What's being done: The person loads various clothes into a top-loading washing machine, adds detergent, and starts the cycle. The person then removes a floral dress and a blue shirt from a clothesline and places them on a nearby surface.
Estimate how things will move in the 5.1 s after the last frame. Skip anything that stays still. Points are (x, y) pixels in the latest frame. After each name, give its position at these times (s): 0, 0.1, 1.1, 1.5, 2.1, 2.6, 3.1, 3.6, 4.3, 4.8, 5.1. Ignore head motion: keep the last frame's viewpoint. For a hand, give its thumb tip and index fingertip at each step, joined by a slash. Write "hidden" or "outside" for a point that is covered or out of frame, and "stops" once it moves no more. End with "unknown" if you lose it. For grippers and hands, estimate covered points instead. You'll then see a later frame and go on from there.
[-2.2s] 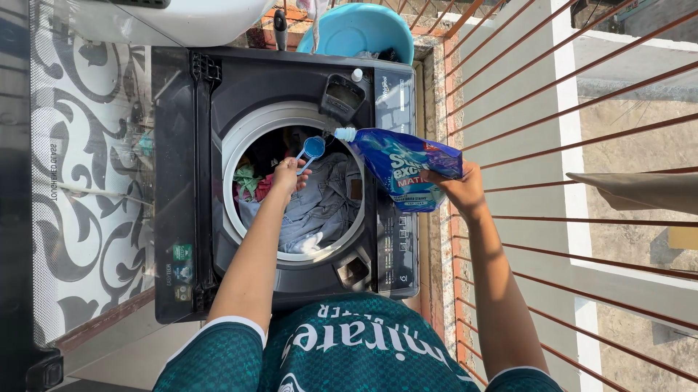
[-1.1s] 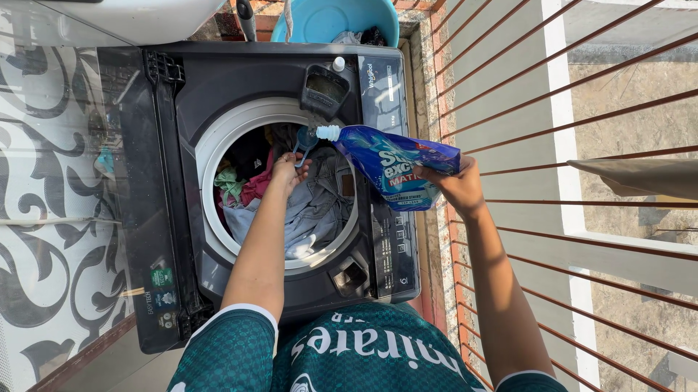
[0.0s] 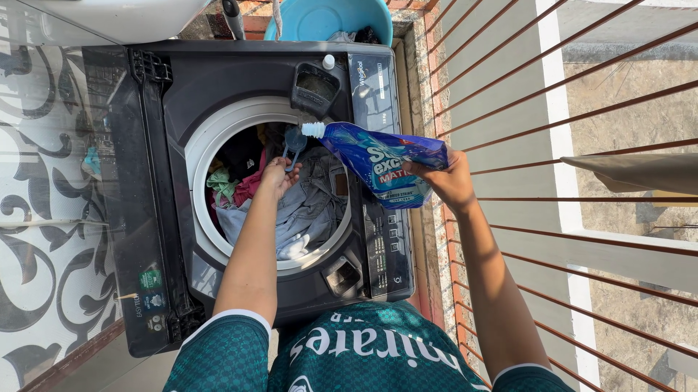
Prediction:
blue Surf Excel detergent pouch: (386, 164) (386, 164) (385, 165) (382, 166) (373, 171) (374, 190) (355, 193) (344, 194) (337, 197) stops
light blue measuring scoop: (294, 142) (295, 141) (281, 139) (292, 146) (283, 164) (286, 173) (297, 183) (297, 190) (299, 193) stops
left hand: (283, 160)/(289, 162) (283, 159)/(288, 161) (276, 155)/(276, 159) (276, 161)/(284, 166) (274, 178)/(270, 177) (262, 182)/(271, 186) (275, 192)/(283, 196) (278, 196)/(286, 199) (280, 201)/(289, 205) stops
right hand: (408, 167)/(407, 153) (408, 167)/(407, 153) (405, 165)/(405, 152) (402, 167)/(402, 156) (388, 171)/(389, 166) (384, 185)/(388, 177) (360, 190)/(360, 181) (356, 191)/(353, 188) (352, 197)/(349, 194) stops

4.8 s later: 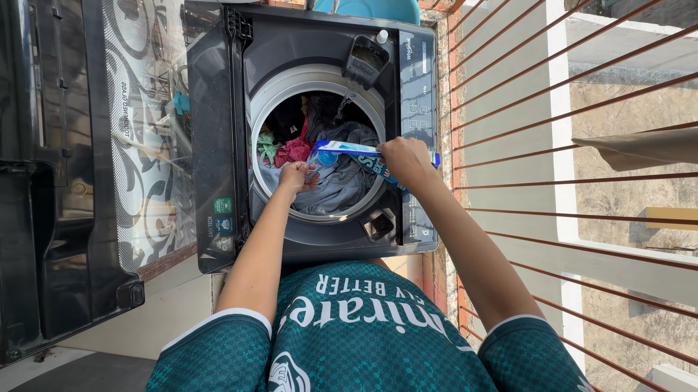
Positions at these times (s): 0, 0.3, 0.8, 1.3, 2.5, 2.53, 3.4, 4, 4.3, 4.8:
blue Surf Excel detergent pouch: (370, 158) (372, 159) (375, 159) (373, 159) (406, 152) (406, 150) (413, 142) stops
light blue measuring scoop: (326, 157) (326, 158) (324, 156) (325, 156) (322, 116) (322, 115) (304, 103) (308, 114) (307, 112) (311, 118)
left hand: (306, 164)/(313, 169) (306, 165)/(313, 169) (305, 165)/(312, 169) (305, 165)/(312, 169) (301, 125)/(308, 130) (301, 123)/(309, 129) (296, 113)/(296, 116) (293, 123)/(299, 125) (289, 121)/(295, 123) (293, 125)/(299, 127)
right hand: (385, 159)/(382, 157) (385, 158)/(383, 156) (388, 159)/(386, 154) (388, 160)/(384, 154) (423, 161)/(422, 155) (423, 160)/(424, 155) (428, 154)/(431, 149) (425, 156)/(426, 153) (428, 157)/(428, 150) (426, 155)/(426, 147)

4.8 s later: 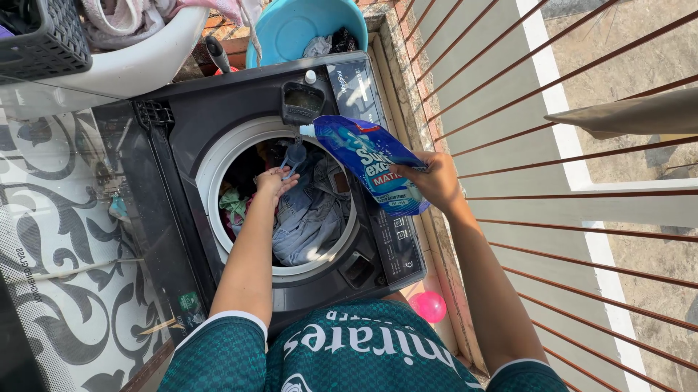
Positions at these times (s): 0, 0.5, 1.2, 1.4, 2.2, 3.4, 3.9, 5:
blue Surf Excel detergent pouch: (373, 162) (366, 161) (368, 167) (365, 165) (362, 165) (378, 150) stops
left hand: (278, 169)/(285, 168) (276, 168)/(279, 169) (272, 162)/(277, 164) (274, 160)/(281, 162) (277, 161)/(282, 161) (264, 162)/(271, 160) (275, 170)/(281, 171) (280, 171)/(286, 172)

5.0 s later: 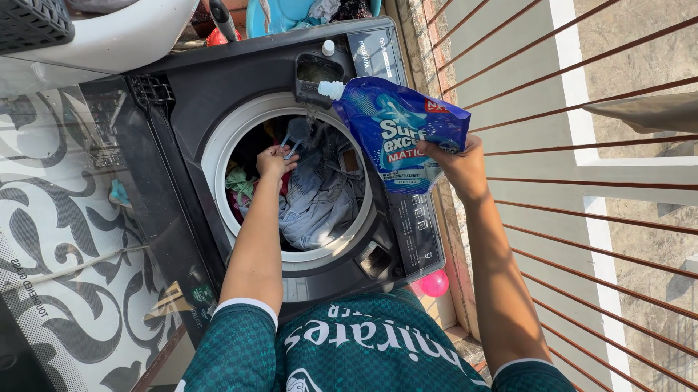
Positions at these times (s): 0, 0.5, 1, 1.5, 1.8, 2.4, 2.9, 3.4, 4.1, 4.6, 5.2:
blue Surf Excel detergent pouch: (401, 132) (403, 131) (395, 132) (390, 121) (401, 108) (385, 105) (369, 99) (367, 89) (357, 84) (340, 84) (299, 150)
light blue measuring scoop: (297, 132) (313, 131) (307, 138) (295, 147) (278, 146) (261, 229) (151, 118) (219, 181) outside (154, 4) (122, 21)
left hand: (284, 148)/(290, 149) (291, 145)/(297, 144) (289, 146)/(292, 143) (284, 163)/(285, 151) (260, 162)/(265, 150) (251, 207)/(256, 190) (158, 128)/(170, 128) (219, 154)/(219, 151) (193, 28)/(186, 17) (229, 40)/(198, 27) (255, 135)/(257, 137)
right hand: (420, 146)/(423, 143) (422, 145)/(424, 141) (415, 145)/(418, 142) (407, 138)/(409, 135) (415, 130)/(417, 125) (402, 128)/(405, 121) (387, 120)/(390, 114) (384, 110)/(385, 104) (375, 104)/(376, 98) (356, 102)/(357, 98) (339, 142)/(330, 123)

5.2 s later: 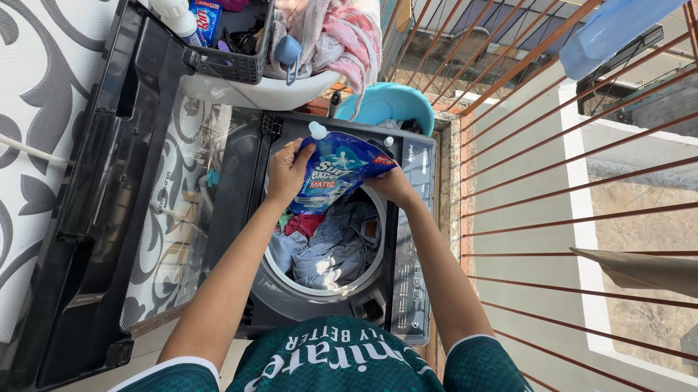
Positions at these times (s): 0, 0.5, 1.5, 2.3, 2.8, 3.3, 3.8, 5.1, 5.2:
blue Surf Excel detergent pouch: (334, 171) (326, 160) (329, 187) (323, 186) (329, 185) (328, 184) (327, 181) outside outside
small white screw cap: (388, 142) (395, 134) (297, 109) (227, 146) (274, 154) (265, 143) (234, 166) outside outside
left hand: (311, 145)/(309, 148) (312, 139)/(311, 139) (326, 150)/(325, 149) (331, 150)/(330, 156) (333, 145)/(332, 151) (331, 143)/(333, 146) (335, 166)/(338, 150) outside outside
right hand: (364, 179)/(363, 162) (401, 155)/(402, 146) (348, 132)/(336, 124) (320, 139)/(337, 140) (332, 135)/(357, 141) (329, 134)/(347, 135) (331, 141)/(338, 133) outside outside

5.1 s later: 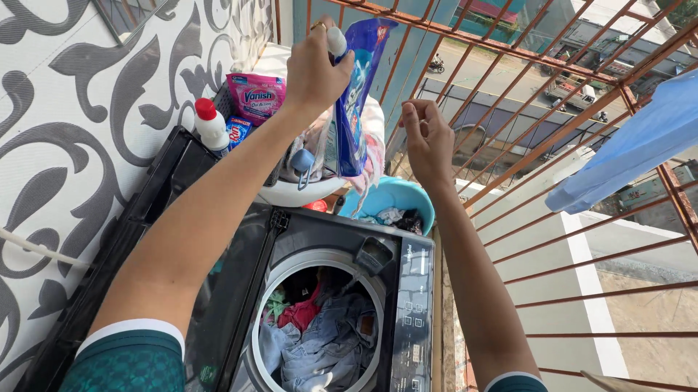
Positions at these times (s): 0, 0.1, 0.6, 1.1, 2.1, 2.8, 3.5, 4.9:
blue Surf Excel detergent pouch: (356, 96) (344, 61) (304, 55) (304, 62) (279, 51) hidden hidden hidden
small white screw cap: (336, 40) (326, 5) hidden hidden hidden hidden hidden hidden
left hand: (350, 54)/(333, 36) (342, 17)/(325, 5) (290, 43)/(281, 34) (294, 42)/(286, 50) (338, 35)/(333, 39) (378, 255)/(381, 255) (384, 262)/(372, 255) (383, 270)/(384, 272)
right hand: (408, 107)/(405, 110) (395, 101)/(392, 104) (351, 137)/(350, 143) (340, 139)/(337, 147) (363, 164)/(357, 170) (387, 265)/(382, 257) (385, 263)/(374, 260) (393, 282)/(385, 281)

